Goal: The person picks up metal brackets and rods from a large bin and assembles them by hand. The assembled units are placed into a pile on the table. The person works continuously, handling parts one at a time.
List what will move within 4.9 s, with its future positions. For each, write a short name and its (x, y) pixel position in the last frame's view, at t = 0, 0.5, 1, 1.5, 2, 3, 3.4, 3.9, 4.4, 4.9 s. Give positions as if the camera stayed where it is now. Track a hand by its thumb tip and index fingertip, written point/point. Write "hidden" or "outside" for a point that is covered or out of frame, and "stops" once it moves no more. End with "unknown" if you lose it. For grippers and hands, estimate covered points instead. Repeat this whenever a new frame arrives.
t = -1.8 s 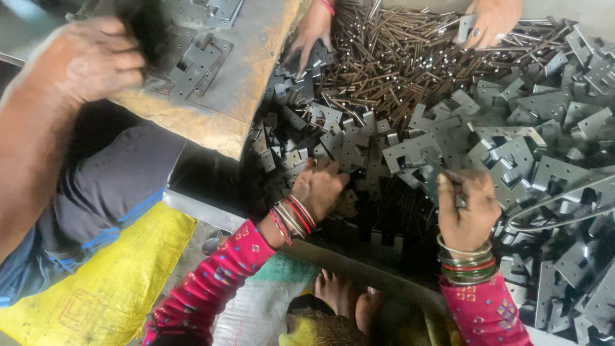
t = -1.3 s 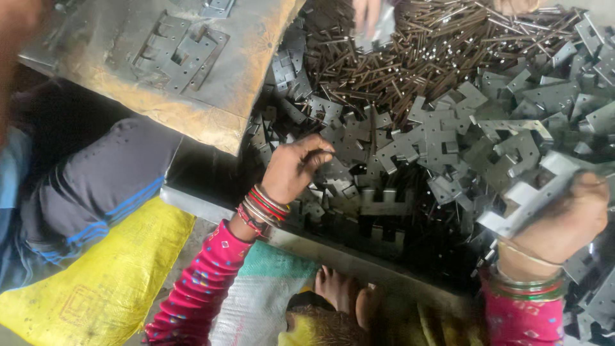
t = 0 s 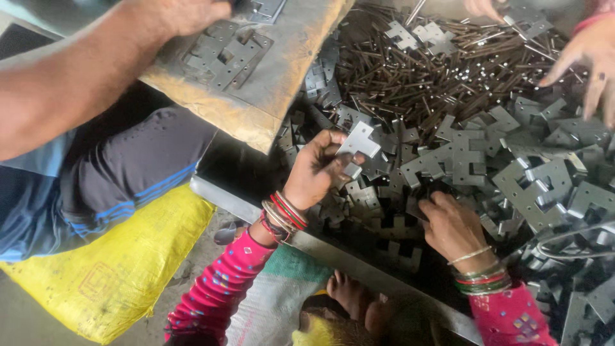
large notched metal bracket: (415, 206) (416, 206) (414, 205) (414, 204) (416, 207) (411, 211) (404, 213) (403, 216) (401, 207) (456, 195)
small notched metal bracket: (357, 147) (343, 167) stops
notched metal bracket: hidden hidden hidden hidden (277, 50) (326, 170) (245, 274) hidden hidden hidden
left hand: (347, 159)/(350, 141) (213, 55)/(214, 37) (184, 47)/(176, 30) (182, 33)/(185, 34) (276, 58)/(269, 38) (304, 171)/(314, 168) (245, 268)/(251, 259) (246, 311)/(242, 310) (363, 229)/(369, 220) (365, 226)/(375, 214)
right hand: (427, 222)/(422, 204) (430, 218)/(425, 202) (431, 218)/(423, 197) (432, 219)/(425, 199) (432, 221)/(425, 203) (419, 227)/(418, 207) (417, 226)/(409, 208) (421, 228)/(412, 212) (418, 214)/(409, 197) (438, 197)/(445, 193)

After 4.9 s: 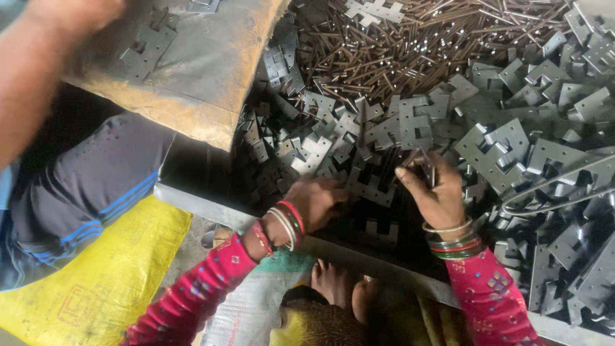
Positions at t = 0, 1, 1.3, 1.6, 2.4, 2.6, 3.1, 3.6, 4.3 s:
large notched metal bracket: (419, 167) (426, 182) (362, 186) (307, 141) (171, 55) stops
small notched metal bracket: (342, 192) (306, 164) (334, 175) (306, 137) (167, 57) stops
thin metal rod: (430, 171) (414, 175) (367, 184) hidden hidden hidden hidden hidden hidden
large notched metal bracket: hidden hidden hidden (365, 184) (380, 180) (425, 144) (366, 141) (354, 132) (397, 158)
small notched metal bracket: hidden hidden hidden hidden hidden (299, 135) (298, 136) (301, 139) (325, 135)
left hand: (337, 210)/(346, 198) (299, 157)/(310, 147) (346, 182)/(344, 162) (300, 161)/(310, 139) (314, 154)/(302, 139) (317, 167)/(301, 153) (284, 119)/(300, 124) (282, 112)/(306, 127) (317, 133)/(328, 136)
right hand: (402, 172)/(408, 167) (432, 165)/(413, 164) (379, 173)/(367, 165) (351, 197)/(358, 168) (367, 179)/(377, 174) (445, 155)/(445, 139) (356, 140)/(368, 135) (349, 143)/(362, 135) (390, 141)/(377, 141)

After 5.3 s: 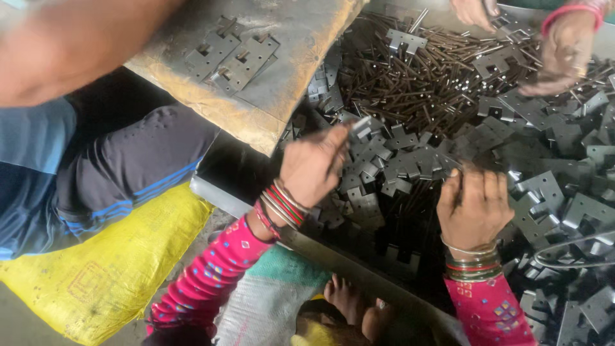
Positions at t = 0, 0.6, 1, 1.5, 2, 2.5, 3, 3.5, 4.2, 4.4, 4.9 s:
large notched metal bracket: (356, 128) (214, 37) (224, 38) hidden hidden hidden hidden hidden hidden hidden hidden
small notched metal bracket: (352, 129) (210, 34) (218, 36) hidden hidden hidden hidden hidden hidden hidden hidden
large notched metal bracket: (452, 161) (433, 206) (528, 197) (395, 207) (481, 198) (377, 168) (249, 40) (250, 53) hidden hidden hidden
small notched metal bracket: hidden hidden hidden (371, 138) (359, 120) (374, 166) (244, 40) (240, 52) hidden hidden hidden
thin metal rod: hidden hidden hidden hidden (436, 208) (387, 179) hidden hidden hidden hidden hidden
large notched metal bracket: hidden hidden hidden hidden hidden hidden (443, 145) (437, 170) (387, 216) (386, 215) (477, 195)
small notched metal bracket: hidden hidden hidden hidden hidden hidden hidden hidden (366, 171) (362, 172) (338, 152)
left hand: (335, 151)/(344, 133) (198, 29)/outside (360, 161)/(361, 158) (366, 150)/(364, 130) (347, 114)/(353, 114) (366, 183)/(369, 158) (240, 54)/(235, 22) (366, 194)/(373, 183) (355, 170)/(357, 167) (355, 167)/(363, 164) (336, 143)/(346, 153)
right hand: (457, 172)/(464, 167) (456, 204)/(455, 192) (520, 213)/(507, 196) (405, 218)/(407, 210) (474, 190)/(462, 182) (387, 186)/(394, 176) (423, 160)/(439, 153) (475, 170)/(479, 164) (398, 228)/(393, 209) (398, 218)/(389, 205) (476, 181)/(466, 180)

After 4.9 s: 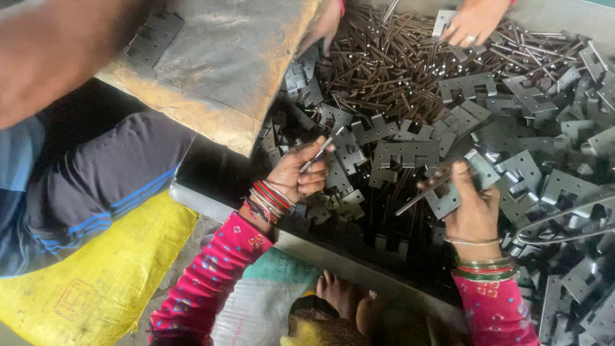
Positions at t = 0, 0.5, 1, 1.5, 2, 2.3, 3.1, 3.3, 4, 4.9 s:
large notched metal bracket: (461, 185) (392, 201) (322, 167) (340, 156) (227, 39) (221, 57) hidden hidden hidden hidden
small notched metal bracket: (321, 151) (355, 174) (329, 158) (343, 157) (223, 39) (212, 53) hidden hidden hidden hidden
thin metal rod: (421, 196) (375, 198) hidden hidden hidden hidden hidden hidden hidden hidden
large notched metal bracket: hidden hidden (383, 161) (406, 148) (371, 215) (376, 210) (436, 194) (432, 175) (410, 182) (216, 43)
small notched metal bracket: hidden hidden hidden hidden hidden hidden (325, 160) (336, 159) (322, 153) (211, 43)
thin metal rod: hidden hidden hidden hidden hidden hidden (398, 178) (445, 183) (396, 179) hidden
left hand: (319, 141)/(329, 151) (349, 160)/(360, 158) (311, 154)/(327, 149) (333, 166)/(339, 146) (218, 63)/(221, 24) (285, 102)/(281, 80) (329, 141)/(334, 145) (333, 155)/(338, 148) (318, 144)/(325, 140) (208, 67)/(203, 32)
right hand: (459, 170)/(450, 171) (400, 184)/(386, 181) (372, 182)/(381, 163) (416, 150)/(411, 142) (365, 227)/(382, 219) (372, 226)/(386, 217) (438, 171)/(427, 177) (415, 171)/(415, 171) (413, 169)/(395, 171) (461, 186)/(491, 173)

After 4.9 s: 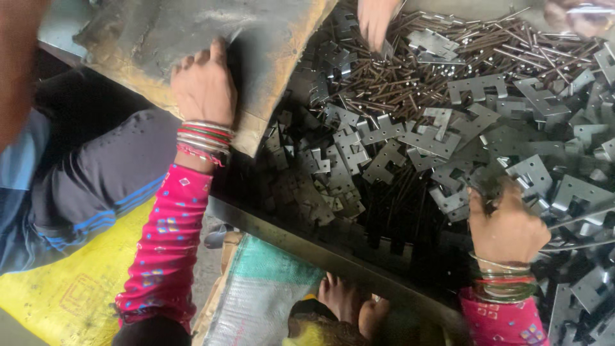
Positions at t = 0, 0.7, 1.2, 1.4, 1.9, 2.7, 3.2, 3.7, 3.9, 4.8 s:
large notched metal bracket: (229, 40) (234, 64) (234, 64) (234, 64) (234, 64) hidden hidden hidden hidden hidden
small notched metal bracket: (224, 40) (225, 61) (225, 61) (225, 61) (225, 61) hidden hidden hidden hidden hidden
large notched metal bracket: (485, 181) (574, 178) (386, 209) (374, 200) (487, 181) (288, 37) (247, 54) stops
small notched metal bracket: (385, 161) (396, 156) (383, 138) (363, 140) (361, 132) (279, 32) (222, 52) (222, 52) (222, 52) hidden
large notched metal bracket: hidden hidden hidden hidden hidden (524, 212) (521, 215) (501, 207) (398, 184) (384, 174)
small notched metal bracket: hidden hidden hidden hidden hidden hidden hidden (357, 161) (361, 162) (350, 130)
left hand: (220, 64)/(217, 29) (389, 191)/(392, 177) (358, 126)/(370, 128) (372, 141)/(374, 130) (353, 129)/(360, 123) (255, 78)/(261, 39) (320, 133)/(319, 124) (351, 185)/(358, 181) (346, 175)/(361, 157) (325, 147)/(340, 126)
right hand: (472, 191)/(503, 180) (564, 198)/(554, 185) (380, 215)/(390, 208) (373, 211)/(385, 197) (473, 177)/(465, 171) (505, 211)/(536, 205) (503, 220)/(525, 210) (507, 207)/(486, 200) (391, 195)/(399, 188) (382, 190)/(393, 175)

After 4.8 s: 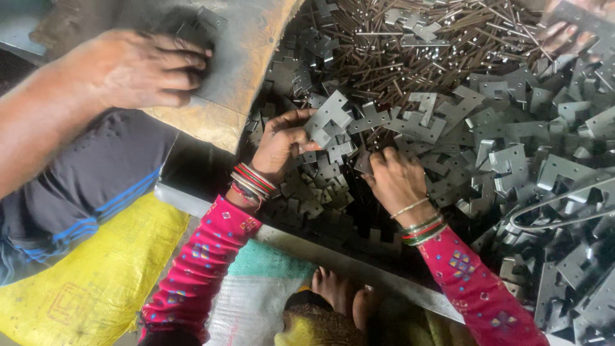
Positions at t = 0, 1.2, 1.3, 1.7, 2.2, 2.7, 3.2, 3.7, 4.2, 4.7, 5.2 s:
large notched metal bracket: (366, 161) (326, 127) (291, 92) (207, 36) (192, 51) (192, 51) (192, 51) (192, 51) hidden hidden hidden
small notched metal bracket: (328, 119) (322, 125) (287, 91) (201, 34) (181, 48) (181, 48) (181, 48) (181, 48) hidden hidden hidden
large notched metal bracket: hidden hidden (415, 124) (418, 119) (475, 137) (361, 168) (367, 162) (422, 155) (237, 16) (189, 52) (189, 52)
small notched metal bracket: (369, 119) (369, 119) (369, 119) (369, 119) (363, 120) (362, 100) (344, 100) (359, 127) (231, 14) (178, 49) (178, 49)
large notched metal bracket: hidden hidden hidden hidden hidden hidden hidden hidden (455, 104) (449, 107) (484, 153)
left hand: (303, 139)/(318, 116) (310, 154)/(315, 129) (271, 126)/(276, 100) (217, 59)/(199, 30) (359, 135)/(361, 123) (351, 104)/(348, 93) (334, 91)/(325, 85) (362, 124)/(356, 110) (212, 65)/(209, 22) (237, 59)/(237, 47) (339, 147)/(343, 139)
right hand: (366, 177)/(376, 162) (378, 157)/(391, 138) (394, 144)/(406, 122) (402, 148)/(412, 132) (495, 142)/(470, 123) (377, 174)/(368, 163) (374, 169)/(374, 160) (418, 136)/(403, 136) (427, 138)/(436, 118) (433, 133)/(439, 115) (521, 116)/(500, 126)

